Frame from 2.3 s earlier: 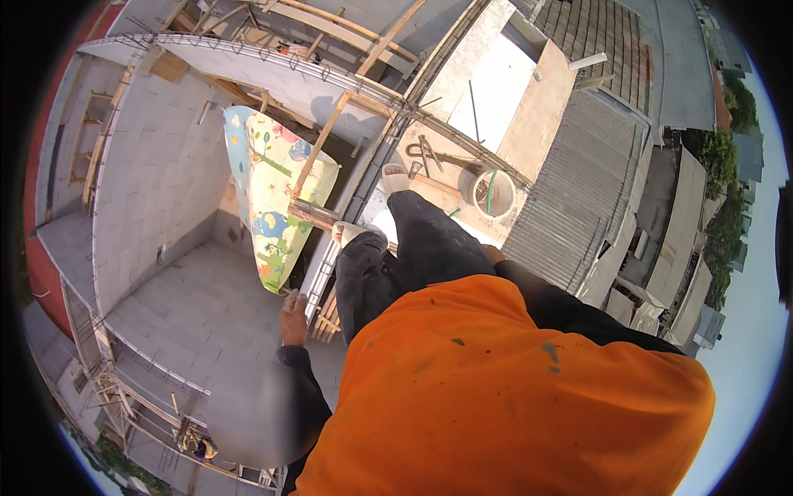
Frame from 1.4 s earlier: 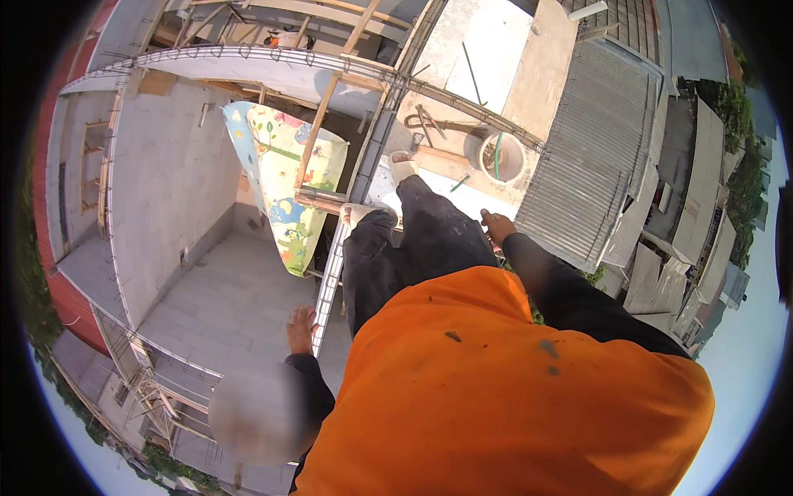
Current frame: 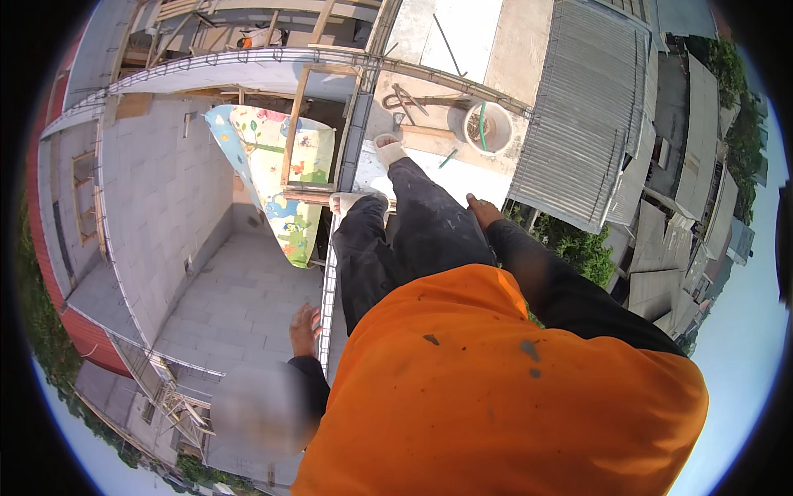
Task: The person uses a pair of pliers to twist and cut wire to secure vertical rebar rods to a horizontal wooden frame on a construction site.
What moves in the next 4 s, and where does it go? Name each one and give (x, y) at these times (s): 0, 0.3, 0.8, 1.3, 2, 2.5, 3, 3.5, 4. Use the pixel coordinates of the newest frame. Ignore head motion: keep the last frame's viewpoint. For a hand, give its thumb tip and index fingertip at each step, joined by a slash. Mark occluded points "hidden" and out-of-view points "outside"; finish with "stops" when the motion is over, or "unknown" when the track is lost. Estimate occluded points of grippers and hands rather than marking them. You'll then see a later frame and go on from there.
left hand: (305, 309)/(306, 303) (287, 317)/(288, 311) (282, 301)/(281, 296) (350, 272)/(343, 269) (362, 247)/(353, 236) (270, 105)/(271, 110) (300, 107)/(301, 114) (359, 47)/(345, 61) (459, 27)/(414, 13)
right hand: (467, 195)/(471, 208) (472, 197)/(477, 210) (477, 206)/(479, 216) (506, 145)/(501, 162) (516, 131)/(508, 148) (529, 123)/(518, 139) (522, 107)/(511, 126) (545, 19)/(540, 33) (553, 30)/(553, 42)

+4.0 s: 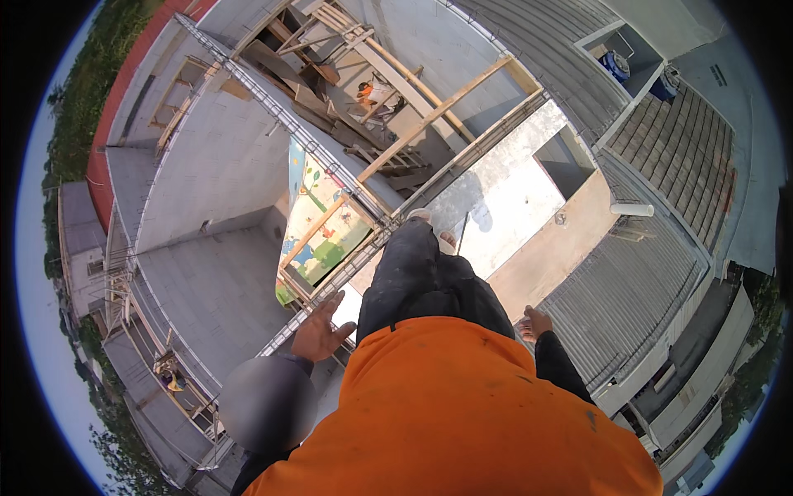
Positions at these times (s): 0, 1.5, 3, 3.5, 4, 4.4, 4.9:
left hand: (351, 326)/(339, 291) (376, 277)/(394, 227) (483, 222)/(469, 174) (503, 204)/(482, 165) (506, 214)/(482, 178) (514, 221)/(487, 184) (510, 240)/(477, 198)
right hand: (527, 306)/(523, 313) (545, 223)/(545, 232) (555, 123)/(559, 134) (545, 107)/(549, 117) (531, 125)/(535, 136) (528, 134)/(531, 145) (595, 152)/(564, 121)

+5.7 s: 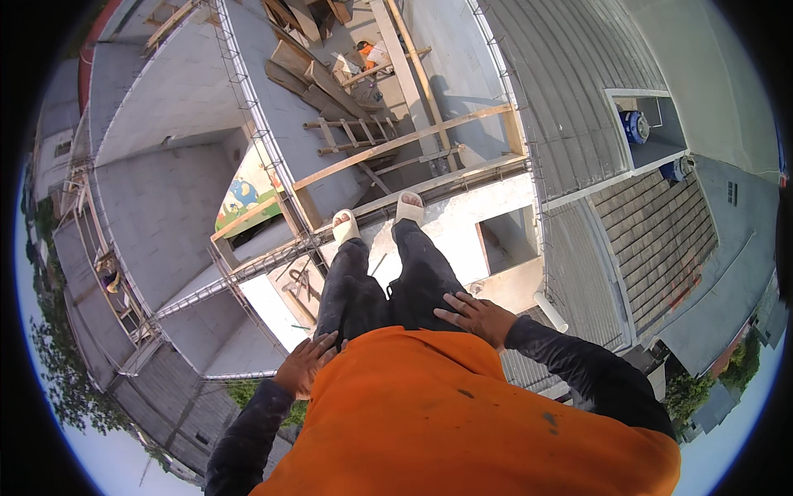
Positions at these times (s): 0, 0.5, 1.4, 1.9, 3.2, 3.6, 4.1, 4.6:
left hand: (324, 382)/(343, 344) (338, 377)/(346, 336) (334, 367)/(338, 327) (342, 364)/(343, 323) (334, 354)/(336, 322) stops
right hand: (467, 346)/(438, 309) (475, 339)/(438, 302) (458, 321)/(437, 294) (469, 311)/(444, 286) (462, 316)/(436, 293) stops

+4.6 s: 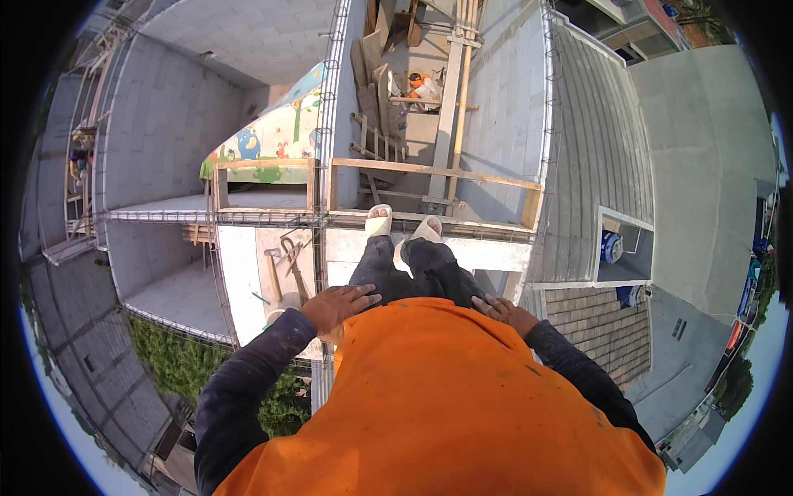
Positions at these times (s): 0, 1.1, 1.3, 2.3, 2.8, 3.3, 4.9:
left hand: (353, 324)/(377, 296) (348, 329)/(368, 297) (347, 330)/(366, 297) (326, 319)/(342, 283) (336, 257)/(325, 237) (385, 306)/(356, 268) (394, 302)/(366, 280)
right hand: (487, 327)/(475, 300) (481, 334)/(469, 302) (477, 340)/(465, 305) (475, 351)/(459, 301) (491, 283)/(495, 275) (408, 308)/(432, 285) (417, 300)/(439, 280)

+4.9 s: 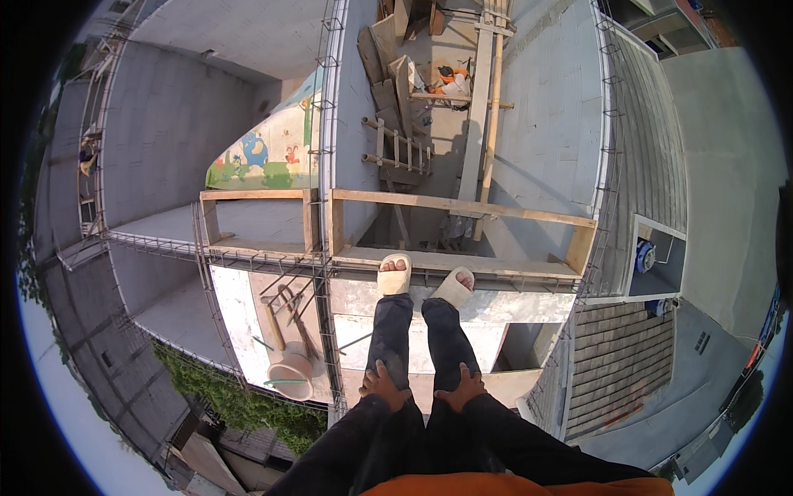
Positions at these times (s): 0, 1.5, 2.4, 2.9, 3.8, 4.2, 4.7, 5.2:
left hand: (409, 393)/(375, 362) (410, 392)/(377, 363) (410, 394)/(377, 364) (305, 289)/(280, 285) (418, 393)/(400, 363) (402, 382)/(368, 360) (402, 367)/(392, 351) (401, 364)/(400, 357)

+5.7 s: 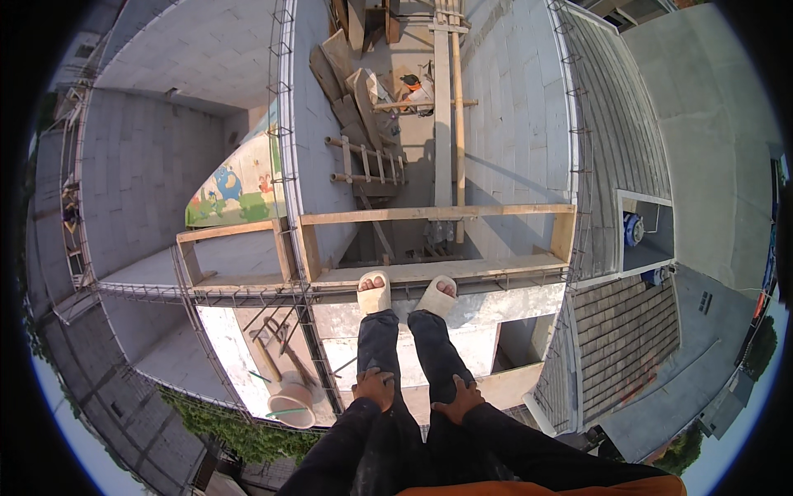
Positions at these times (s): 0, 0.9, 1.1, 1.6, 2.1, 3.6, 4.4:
left hand: (392, 383)/(391, 376) (388, 381)/(389, 375) (387, 378)/(387, 372) (381, 371)/(386, 367) (387, 375)/(388, 369) (394, 482)/(388, 478) (285, 311)/(284, 315)
right hand: (434, 407)/(459, 375) (434, 403)/(458, 376) (431, 398)/(456, 371) (420, 386)/(443, 356) (429, 379)/(445, 352) (465, 412)/(498, 413) (401, 221)/(412, 218)

